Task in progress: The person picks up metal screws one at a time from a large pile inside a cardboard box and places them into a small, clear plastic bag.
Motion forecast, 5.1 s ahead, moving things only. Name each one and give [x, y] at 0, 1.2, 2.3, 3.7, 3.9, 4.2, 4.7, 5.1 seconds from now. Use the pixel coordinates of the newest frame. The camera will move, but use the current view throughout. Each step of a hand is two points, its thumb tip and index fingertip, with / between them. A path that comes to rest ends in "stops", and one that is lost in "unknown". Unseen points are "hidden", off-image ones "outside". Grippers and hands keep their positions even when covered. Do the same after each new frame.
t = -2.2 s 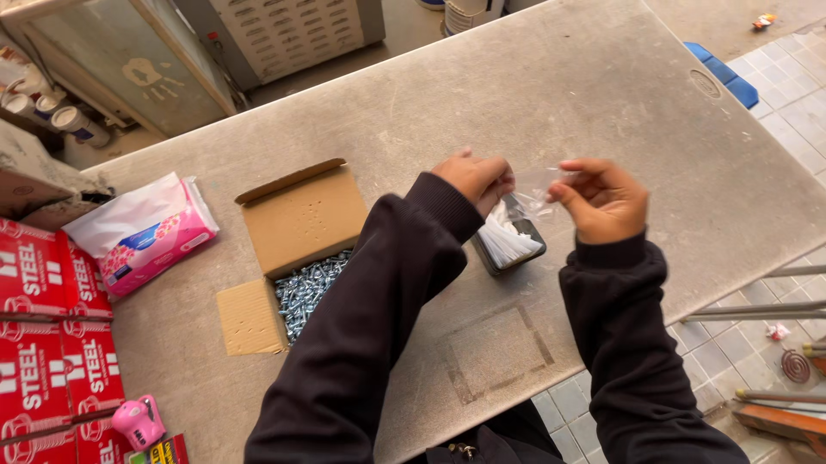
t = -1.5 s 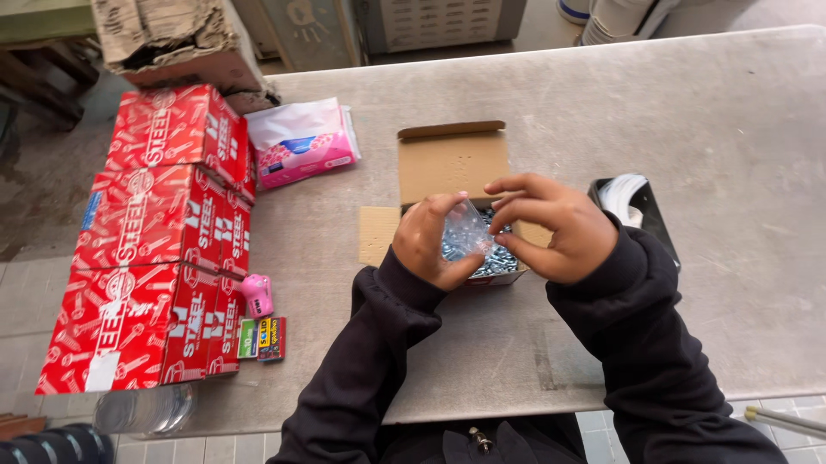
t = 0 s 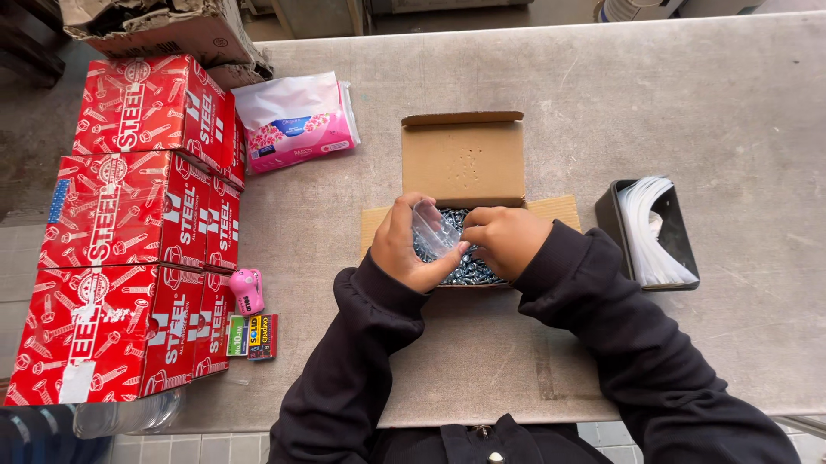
small clear plastic bag: [434, 231] [452, 238] [436, 230] hidden hidden [403, 111] [431, 204] [435, 207]
left hand: [464, 247]/[431, 207] [475, 247]/[445, 219] [467, 241]/[425, 208] unknown
right hand: [473, 254]/[474, 247] [471, 225]/[462, 214] [484, 244]/[486, 237] unknown

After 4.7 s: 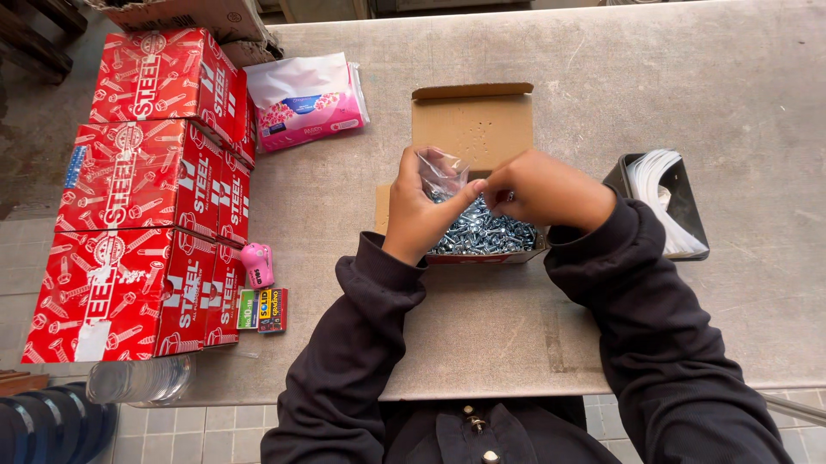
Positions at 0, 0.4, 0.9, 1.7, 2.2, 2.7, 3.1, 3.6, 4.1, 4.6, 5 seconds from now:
small clear plastic bag: [441, 174] [445, 176] [453, 182] [467, 195] [471, 199] [481, 207] [458, 178] [454, 189] [455, 195] stops
silver metal screw: hidden hidden hidden hidden hidden hidden hidden hidden [495, 200] [476, 184] hidden
left hand: [482, 186]/[442, 160] [483, 190]/[443, 161] [488, 200]/[453, 165] [496, 214]/[469, 177] [498, 219]/[471, 179] [502, 225]/[486, 167] [483, 198]/[462, 165] [469, 207]/[455, 158] [470, 212]/[451, 162] [488, 213]/[459, 179] [485, 213]/[458, 178]
right hand: [496, 214]/[499, 208] [502, 218]/[494, 213] [512, 210]/[507, 200] [495, 189]/[485, 172] [490, 187]/[476, 185] [498, 217]/[478, 180] [516, 171]/[507, 167] [505, 236]/[501, 222] [512, 200]/[504, 199] [484, 185]/[475, 179] [493, 181]/[483, 182]

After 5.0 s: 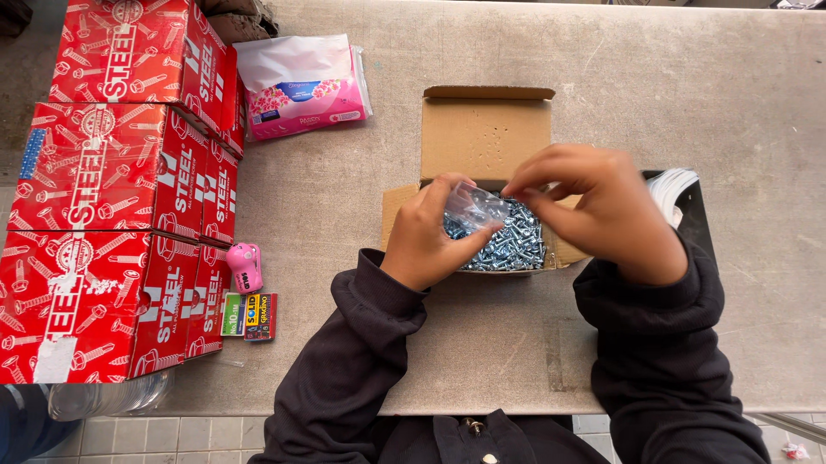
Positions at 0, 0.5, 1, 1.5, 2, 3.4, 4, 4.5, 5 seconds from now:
small clear plastic bag: [474, 209] [477, 217] [465, 205] [472, 209] [472, 208] [465, 204] [470, 208] [451, 197] [454, 199]
left hand: [500, 230]/[473, 190] [493, 233]/[479, 192] [486, 219]/[466, 166] [495, 227]/[471, 163] [492, 225]/[467, 162] [488, 217]/[456, 159] [492, 223]/[466, 165] [481, 208]/[448, 161] [482, 211]/[453, 163]
right hand: [516, 200]/[505, 201] [495, 215]/[475, 196] [513, 233]/[511, 228] [546, 198]/[539, 203] [529, 193]/[517, 190] [518, 219]/[518, 212] [513, 197]/[513, 193] [502, 223]/[494, 207] [507, 216]/[506, 214]

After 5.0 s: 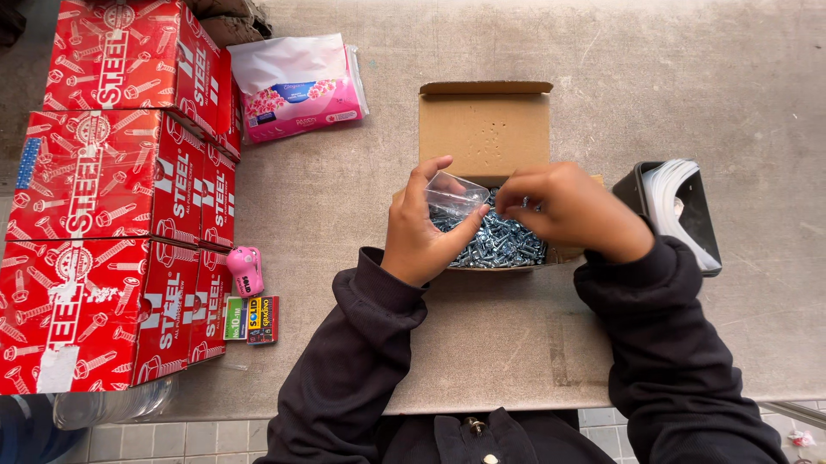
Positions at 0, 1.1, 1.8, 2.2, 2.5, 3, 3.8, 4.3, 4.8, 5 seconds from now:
small clear plastic bag: [453, 198] [433, 188] [435, 191] [450, 196] [453, 198] [462, 204] [462, 201] [462, 202] stops
silver metal screw: hidden hidden hidden [514, 203] [510, 201] [476, 189] hidden hidden hidden hidden
silver metal screw: hidden hidden hidden hidden hidden hidden hidden [510, 206] [491, 193] [470, 196]
left hand: [482, 210]/[451, 163] [471, 198]/[437, 155] [472, 199]/[434, 155] [482, 207]/[448, 162] [483, 210]/[452, 163] [485, 215]/[461, 163] [485, 212]/[457, 161] [485, 214]/[459, 164] [490, 218]/[465, 170] [490, 221]/[466, 169]
right hand: [507, 214]/[505, 212] [493, 241]/[488, 225] [502, 237]/[502, 230] [519, 210]/[514, 204] [514, 206]/[509, 194] [494, 187]/[486, 175] [520, 226]/[512, 211] [523, 214]/[509, 208] [502, 192]/[493, 191] [485, 195]/[471, 193]

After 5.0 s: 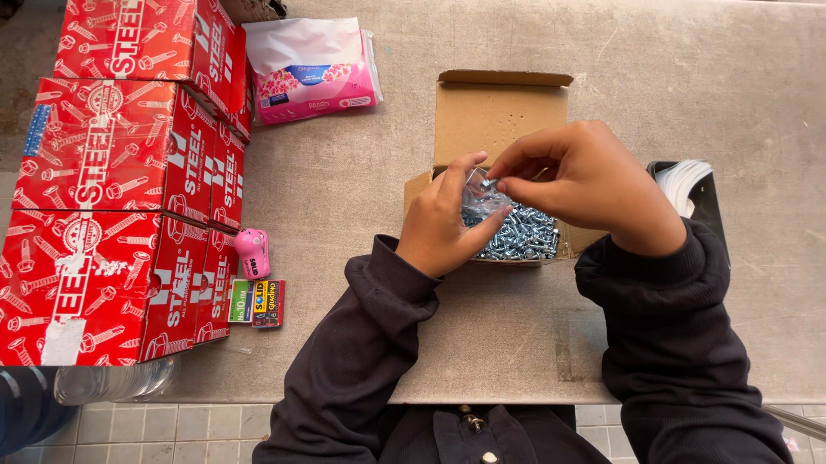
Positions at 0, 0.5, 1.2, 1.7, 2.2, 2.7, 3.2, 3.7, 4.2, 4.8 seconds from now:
small clear plastic bag: [481, 196] [485, 194] [473, 185] [478, 186] [484, 190] [469, 185] [462, 181] [466, 184] [481, 192] [460, 182]
left hand: [506, 211]/[484, 157] [508, 212]/[486, 158] [499, 196]/[469, 148] [501, 197]/[474, 148] [501, 208]/[482, 155] [497, 195]/[468, 145] [497, 193]/[460, 144] [499, 194]/[462, 144] [506, 204]/[477, 151] [494, 191]/[454, 140]
right hand: [505, 183]/[491, 180] [504, 179]/[489, 180] [523, 233]/[520, 207] [528, 214]/[526, 203] [516, 175]/[516, 149] [514, 214]/[504, 196] [513, 211]/[517, 204] [519, 212]/[524, 203] [538, 180]/[535, 174] [507, 229]/[496, 205]

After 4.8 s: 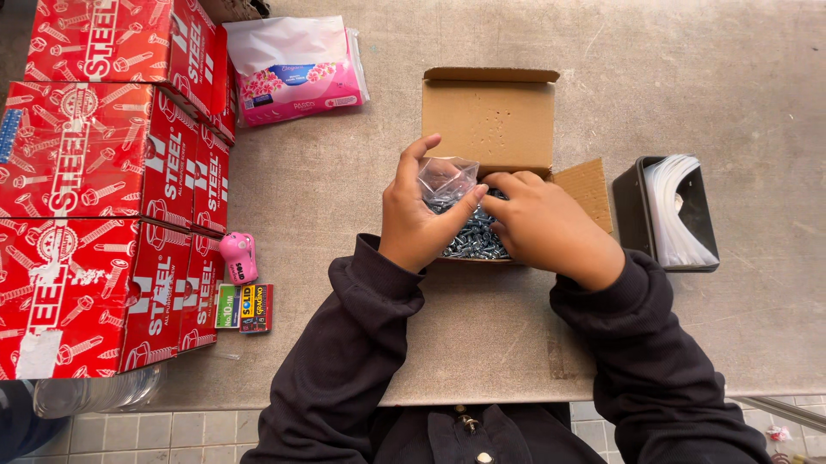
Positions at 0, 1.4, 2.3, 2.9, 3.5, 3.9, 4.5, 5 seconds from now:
small clear plastic bag: [445, 182] [464, 191] [468, 194] [464, 192] [467, 193] [468, 195] [470, 193] [475, 204]
pinch of silver metal screws: hidden hidden hidden hidden [519, 199] [519, 172] [485, 172] [487, 171]
left hand: [480, 190]/[438, 139] [488, 198]/[456, 144] [495, 204]/[462, 149] [490, 202]/[459, 146] [489, 202]/[459, 145] [494, 206]/[461, 149] [495, 207]/[461, 148] [502, 219]/[472, 153]
right hand: [495, 228]/[484, 204] [521, 216]/[533, 209] [513, 165]/[505, 158] [510, 228]/[503, 213] [529, 201]/[517, 192] [521, 180]/[531, 167] [495, 174]/[493, 168] [497, 172]/[497, 167]

